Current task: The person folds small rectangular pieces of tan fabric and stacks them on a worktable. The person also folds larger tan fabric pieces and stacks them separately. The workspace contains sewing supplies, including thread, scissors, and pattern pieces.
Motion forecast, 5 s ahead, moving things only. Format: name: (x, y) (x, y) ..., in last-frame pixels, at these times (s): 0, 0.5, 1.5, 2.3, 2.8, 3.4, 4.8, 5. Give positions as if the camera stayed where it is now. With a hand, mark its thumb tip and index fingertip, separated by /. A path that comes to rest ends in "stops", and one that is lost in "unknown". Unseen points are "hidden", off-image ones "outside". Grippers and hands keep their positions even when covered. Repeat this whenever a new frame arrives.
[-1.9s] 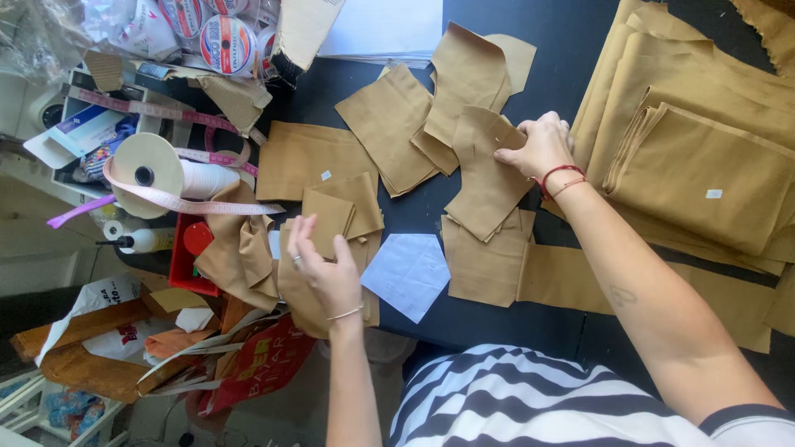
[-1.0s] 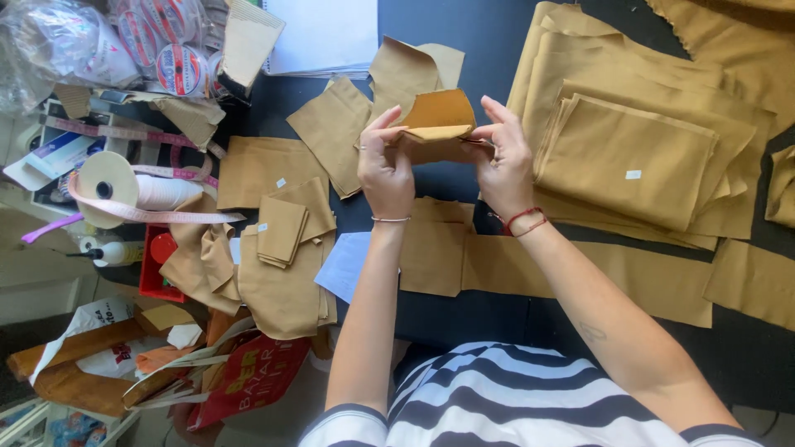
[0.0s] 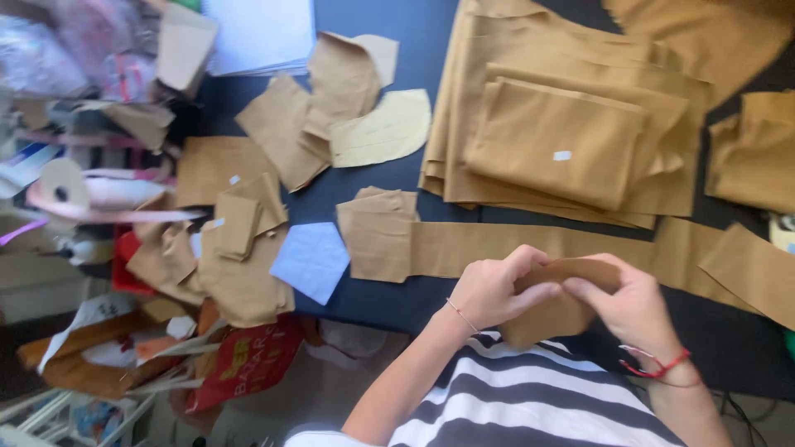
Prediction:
curved tan fabric piece: (553, 304) (530, 261) stops
rounded tan pocket lining: (280, 130) (280, 130) (270, 129) (355, 223) (489, 262) (615, 272) hidden hidden
rounded tan pocket lining: (281, 133) (281, 133) (284, 130) (377, 227) (492, 264) (477, 245) (547, 251) (547, 251)
left hand: (558, 292)/(543, 264) (350, 225)/(353, 218) (290, 159)/(261, 154) (349, 218)/(340, 183) (452, 228)/(450, 227) (430, 238)/(436, 236) (402, 260)/(398, 246) (376, 237)/(348, 218)
right hand: (567, 284)/(569, 265) (564, 237)/(579, 215) (457, 251)/(455, 239) (465, 242)/(425, 219) (525, 275)/(515, 264) (641, 295)/(640, 306) unknown

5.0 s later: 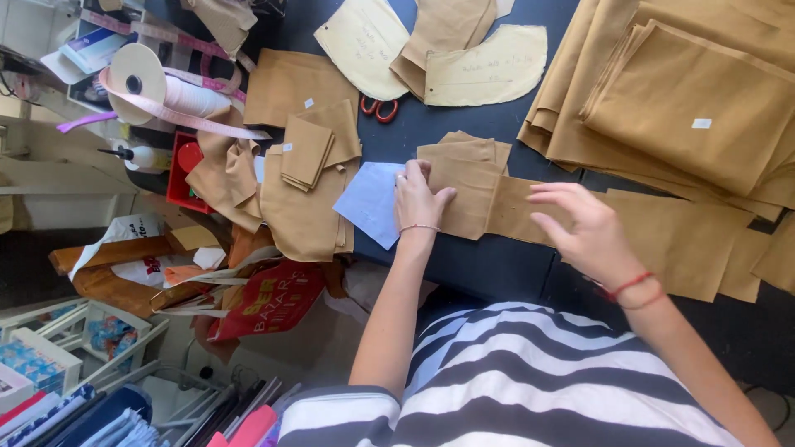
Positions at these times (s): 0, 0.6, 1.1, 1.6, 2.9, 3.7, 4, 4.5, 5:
pentagonal tan pocket piece: (460, 195) (491, 198) (535, 223) (560, 236) (607, 256) (664, 267) (662, 267) (659, 268) (674, 270)
narrow tan fabric scrap: hidden hidden hidden (591, 193) (557, 187) (363, 307) (348, 294) (325, 274) (326, 276)
left hand: (455, 195)/(428, 170) (493, 222)/(491, 220) (535, 247)/(527, 228) (540, 222)/(543, 218) (562, 227)/(550, 215) (373, 315)/(368, 331) (341, 305)/(343, 309) (334, 269)/(315, 257) (335, 276)/(316, 263)
right hand: (535, 216)/(532, 205) (500, 206)/(508, 206) (549, 216)/(549, 229) (585, 218)/(585, 231) (626, 266)/(642, 255) (696, 260)/(697, 255) unknown

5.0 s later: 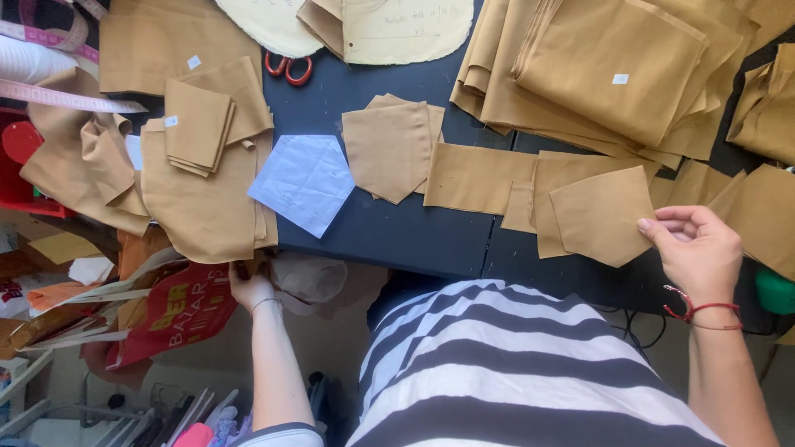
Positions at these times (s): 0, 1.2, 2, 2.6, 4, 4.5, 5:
pentagonal tan pocket piece: (602, 216) (586, 228) (574, 213) (575, 212) (588, 222) (571, 138) (632, 193)
pentagonal tan pocket piece: (388, 150) (388, 150) (388, 148) (386, 144) (390, 145) (405, 140) (603, 189)
left hand: (260, 266)/(233, 254) (576, 246)/(573, 235) (354, 129)/(341, 120) (354, 131)/(338, 122) (348, 126)/(339, 126) (365, 131)/(362, 141) (573, 171)/(564, 147)
right hand: (643, 220)/(657, 215) (617, 232)/(641, 216) (611, 191)/(614, 192) (613, 190)/(620, 191) (634, 196)/(648, 191) (587, 177)/(584, 180) (644, 238)/(634, 264)

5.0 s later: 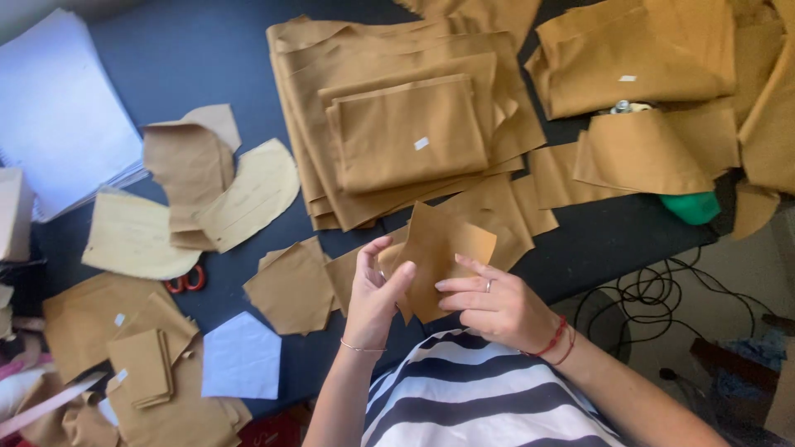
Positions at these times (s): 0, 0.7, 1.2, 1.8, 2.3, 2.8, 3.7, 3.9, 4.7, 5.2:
curved tan fabric piece: (579, 165) (579, 165) (579, 165) (687, 130) hidden hidden hidden hidden hidden hidden
rounded tan pocket lining: (646, 151) (646, 151) (627, 166) (751, 153) outside outside hidden hidden hidden hidden
pentagonal tan pocket piece: (445, 258) (663, 155) (642, 173) (747, 170) outside outside hidden hidden hidden hidden
pentagonal tan pocket piece: (429, 263) (647, 165) (631, 184) (731, 185) outside outside hidden hidden hidden hidden
folded ochre fabric bundle: (634, 56) (634, 56) (606, 66) (629, 51) (641, 74) (633, 75) (634, 96) (612, 114) outside (566, 1)
long tan fabric strip: (559, 174) (559, 174) (559, 174) (652, 130) (776, 128) outside hidden hidden hidden hidden
left hand: (400, 262)/(392, 240) (612, 173)/(605, 158) (571, 66)/(538, 15) (593, 45)/(586, 30) (663, 130)/(649, 126) outside (632, 111)/(627, 81) (593, 96)/(562, 53) (530, 57)/(555, 16) (477, 227)/(491, 216)
right hand: (453, 306)/(467, 323) (653, 158)/(648, 101) (642, 164)/(648, 143) (782, 145)/(752, 133) unknown

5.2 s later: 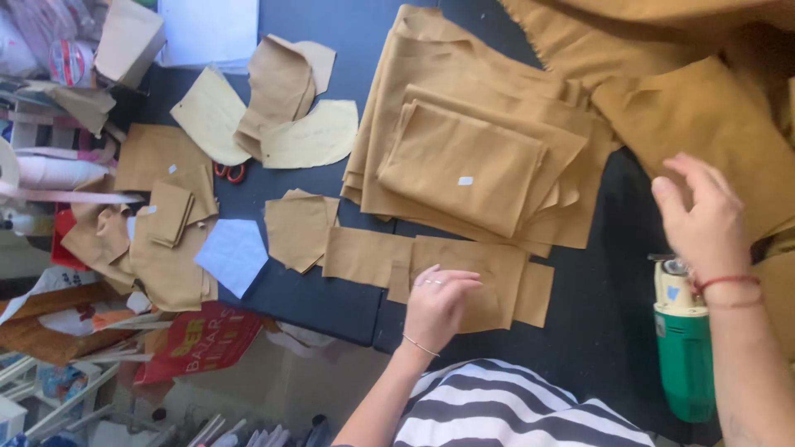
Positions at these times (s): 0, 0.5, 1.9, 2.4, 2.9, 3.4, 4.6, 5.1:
rounded tan pocket lining: (478, 283) (458, 282) (655, 274) (685, 289) (564, 305) hidden hidden hidden
folded tan fabric stack with sticker: (462, 168) (462, 168) (461, 183) (457, 184) (468, 183) (472, 170) (438, 278) (698, 128)
long tan fabric strip: (366, 258) (367, 249) (611, 260) (628, 261) (532, 286) hidden hidden hidden
left hand: (459, 286)/(476, 286) (352, 254)/(322, 233) (444, 161)/(459, 160) (417, 263)/(432, 241) (470, 139)/(472, 111) (432, 166)/(444, 172) (407, 283)/(400, 274) (425, 256)/(432, 246)
right hand: (651, 190)/(654, 175) (454, 289)/(468, 248) (671, 282)/(683, 256) (695, 281)/(716, 256) (588, 292)/(583, 271) (522, 240)/(543, 208) (454, 288)/(453, 264) (712, 191)/(711, 143)

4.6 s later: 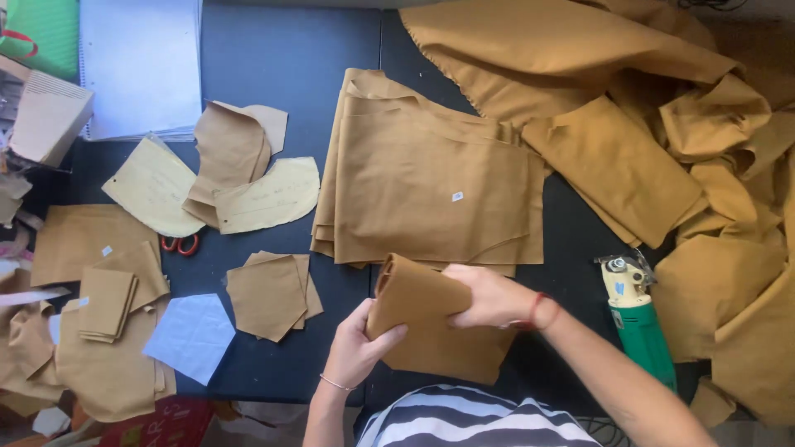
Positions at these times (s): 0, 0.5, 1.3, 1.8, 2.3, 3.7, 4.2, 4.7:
folded tan fabric stack with sticker: (435, 317) (606, 151) hidden hidden hidden (630, 160) stops
tan fabric band with sticker: (139, 271) (139, 271) (139, 271) (139, 271) (91, 302) (520, 359) (633, 355) (676, 316)
small folded tan fabric stack: (107, 304) (107, 304) (107, 304) (94, 292) (128, 308) stops
left hand: (404, 328)/(394, 320) (416, 297)/(421, 286) (222, 356)/(213, 341) (103, 317)/(98, 303) (53, 276)/(49, 274) (377, 304)/(382, 299) (496, 260)/(522, 219) (506, 215)/(503, 214)
right hand: (451, 323)/(444, 299) (629, 198)/(620, 161) (370, 343)/(353, 281) (225, 375)/(203, 353) (214, 367)/(199, 352) (553, 361)/(570, 356) (703, 362)/(713, 361) (747, 329)/(752, 322)

